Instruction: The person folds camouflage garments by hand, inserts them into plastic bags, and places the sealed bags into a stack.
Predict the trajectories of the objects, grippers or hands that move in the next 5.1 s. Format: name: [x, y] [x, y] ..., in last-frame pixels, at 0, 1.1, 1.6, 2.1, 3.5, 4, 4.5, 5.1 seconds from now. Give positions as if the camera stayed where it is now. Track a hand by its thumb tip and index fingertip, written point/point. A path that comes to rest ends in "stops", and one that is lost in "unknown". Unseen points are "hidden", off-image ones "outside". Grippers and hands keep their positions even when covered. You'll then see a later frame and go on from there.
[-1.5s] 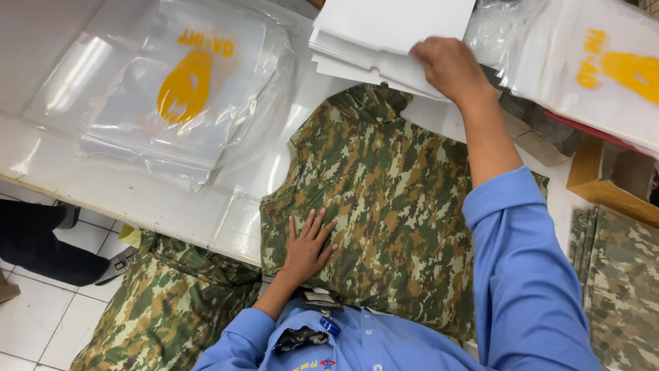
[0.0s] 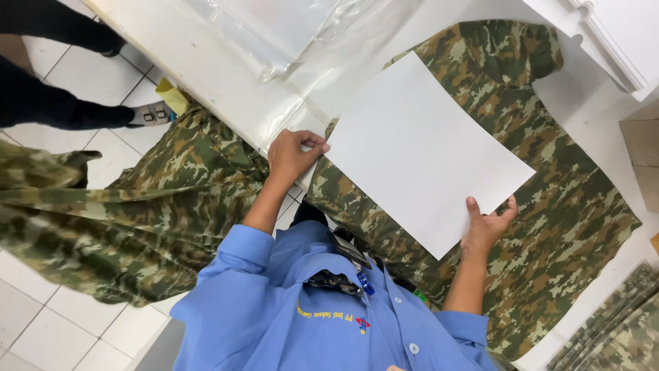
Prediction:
camouflage T-shirt: [505, 206] [502, 280] [555, 263] [578, 212] outside [581, 247] [524, 253] [471, 181]
white cardboard insert sheet: [427, 155] [430, 122] [430, 122] [430, 122] [430, 122] [430, 122] [430, 122] [369, 100]
left hand: [326, 147]/[323, 145] [340, 254]/[338, 245] [411, 146]/[407, 157] [365, 159]/[355, 128] [476, 76]/[469, 60] [451, 118]/[440, 84] [360, 220]/[372, 230] [369, 91]/[360, 77]
right hand: [473, 203]/[512, 201] [494, 352]/[491, 356] [608, 330]/[599, 329] [452, 201]/[500, 190] outside [614, 280]/[630, 271] [591, 250]/[607, 245] [405, 60]/[409, 63]

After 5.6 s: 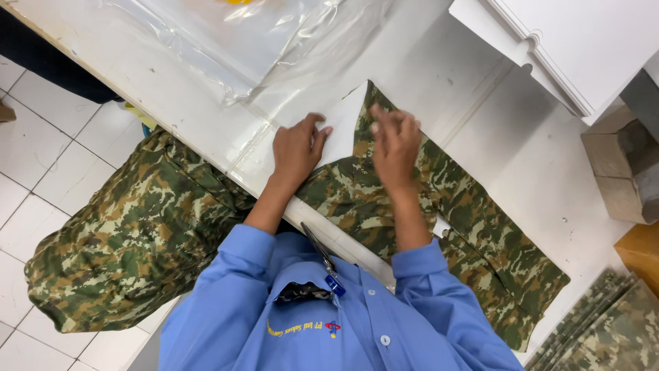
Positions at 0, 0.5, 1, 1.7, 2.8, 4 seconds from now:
camouflage T-shirt: [438, 216] [442, 224] [438, 228] [442, 225] [437, 225] [409, 221]
left hand: [329, 129]/[322, 121] [335, 169]/[328, 170] [344, 162]/[337, 164] [345, 150]/[341, 158] [357, 152]/[350, 146] [337, 163]/[335, 158]
right hand: [375, 122]/[372, 107] [365, 166]/[368, 156] [357, 172]/[355, 167] [347, 169]/[343, 167] outside [374, 161]/[368, 162]

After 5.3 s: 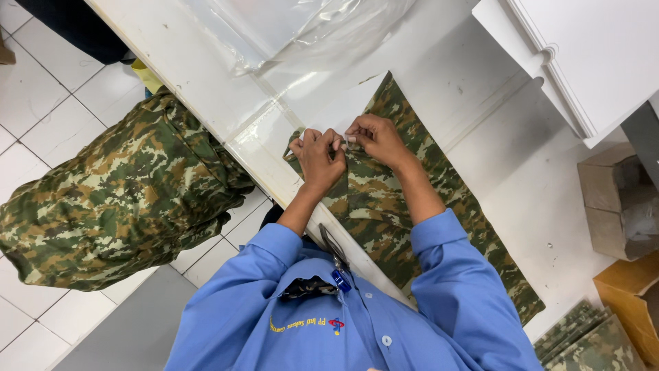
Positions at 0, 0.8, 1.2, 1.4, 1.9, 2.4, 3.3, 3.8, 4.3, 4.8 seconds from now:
camouflage T-shirt: [402, 206] [402, 211] [420, 220] [418, 220] [439, 244] [381, 171] [398, 185] [399, 184] [473, 158] [463, 187]
white cardboard insert sheet: [345, 105] [345, 105] [345, 105] [345, 105] [345, 105] [328, 109] [432, 104] [430, 101] [385, 207] [398, 245]
small clear plastic clip: [348, 141] [349, 148] [357, 155] [361, 158] [361, 158] hidden hidden hidden hidden hidden
left hand: [341, 149]/[334, 152] [344, 148]/[333, 153] [399, 195]/[396, 165] [419, 248]/[426, 207] [390, 230]/[384, 197] [301, 154]/[296, 142] [391, 91]/[383, 94] [389, 92]/[382, 87] [402, 195]/[388, 192] [375, 207]/[369, 196]
right hand: [347, 138]/[348, 134] [377, 145]/[354, 145] [512, 318]/[530, 352] [500, 314]/[511, 333] [564, 320]/[605, 318] [423, 142]/[450, 125] [480, 137]/[482, 141] [430, 135]/[457, 130] [394, 192]/[392, 178] [436, 257]/[452, 233]

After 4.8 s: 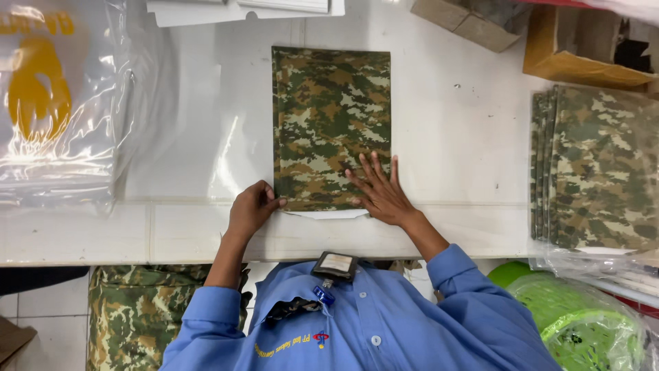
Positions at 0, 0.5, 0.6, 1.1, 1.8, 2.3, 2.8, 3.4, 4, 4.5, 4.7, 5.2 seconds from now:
clear plastic bag with yellow logo: hidden outside outside outside [320, 161] [307, 160] [291, 161] [288, 156] [407, 42] [355, 40] [354, 30] [364, 94]
left hand: [282, 207]/[271, 203] [303, 171]/[295, 172] [306, 171]/[298, 172] [309, 172]/[304, 174] [251, 152]/[252, 127] [339, 158]/[338, 145] [356, 157]/[353, 154] [356, 143]/[363, 105] [331, 42]/[348, 25] [285, 78]/[295, 58] [283, 57]/[287, 52] [278, 87]/[279, 55]
right hand: [351, 198]/[343, 171] outside outside outside [325, 171]/[325, 150] [395, 134]/[405, 136] [356, 151]/[365, 151] [381, 141]/[370, 136] [533, 70]/[537, 61] [396, 67]/[392, 55] [395, 40]/[391, 22] [382, 125]/[387, 125]

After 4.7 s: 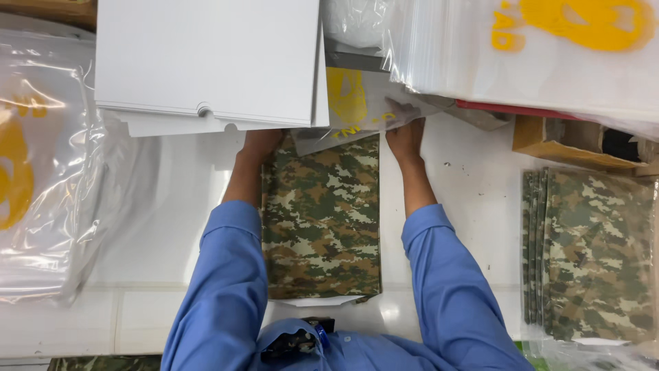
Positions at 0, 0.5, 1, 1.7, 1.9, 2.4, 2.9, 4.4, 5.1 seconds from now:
camouflage T-shirt: [321, 214] [321, 214] [321, 214] [321, 214] [296, 258] [318, 256] [328, 257] [332, 282] [332, 282]
clear plastic bag with yellow logo: [350, 103] [358, 171] [352, 140] [344, 143] [344, 143] [355, 142] [341, 150] [325, 188] [339, 215]
left hand: [276, 123]/[280, 117] [270, 154]/[272, 123] [268, 171]/[278, 135] [258, 184]/[240, 183] [258, 178]/[251, 176] [283, 174]/[287, 180] [280, 200]/[271, 200] [263, 302]/[269, 297] [272, 318]/[275, 317]
right hand: [391, 117]/[388, 100] [376, 210]/[381, 211] [367, 164]/[369, 125] [261, 179]/[263, 152] [267, 167]/[263, 157] [274, 168]/[271, 171] [340, 217]/[339, 195] [400, 289]/[397, 288] [409, 320]/[406, 317]

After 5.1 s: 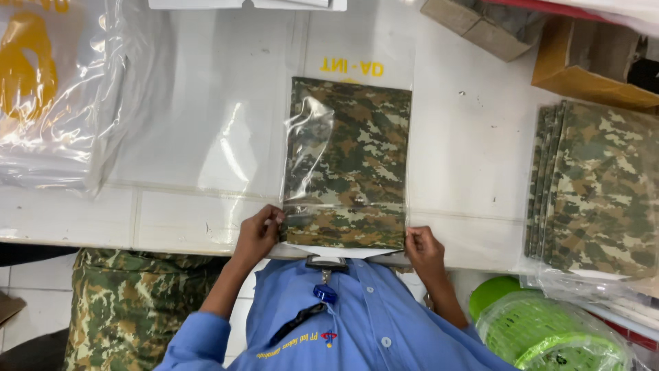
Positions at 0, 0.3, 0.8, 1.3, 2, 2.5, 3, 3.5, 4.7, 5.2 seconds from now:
camouflage T-shirt: [346, 165] [339, 171] [358, 155] outside outside stops
white cardboard insert sheet: [342, 251] [335, 256] [377, 244] outside hidden hidden hidden hidden [639, 277] [639, 277]
clear plastic bag with yellow logo: [348, 129] [339, 179] [366, 168] outside [653, 226] stops
camouflage T-shirt: [129, 307] [129, 307] [129, 307] [129, 307] [129, 307] [129, 307] [90, 337] [192, 216] [444, 260] [566, 215]
left hand: [279, 219]/[282, 219] [275, 289]/[283, 288] [313, 188]/[302, 177] [573, 237]/[556, 199] [503, 236]/[497, 201] [210, 322]/[201, 306] outside [56, 202]/outside [317, 88]/[308, 103] outside
right hand: [410, 235]/[407, 233] [400, 294]/[404, 295] [410, 220]/[422, 196] outside [627, 215]/outside [223, 247]/[206, 240] [107, 236]/[117, 228] [336, 255]/[326, 252] outside/[650, 341] outside

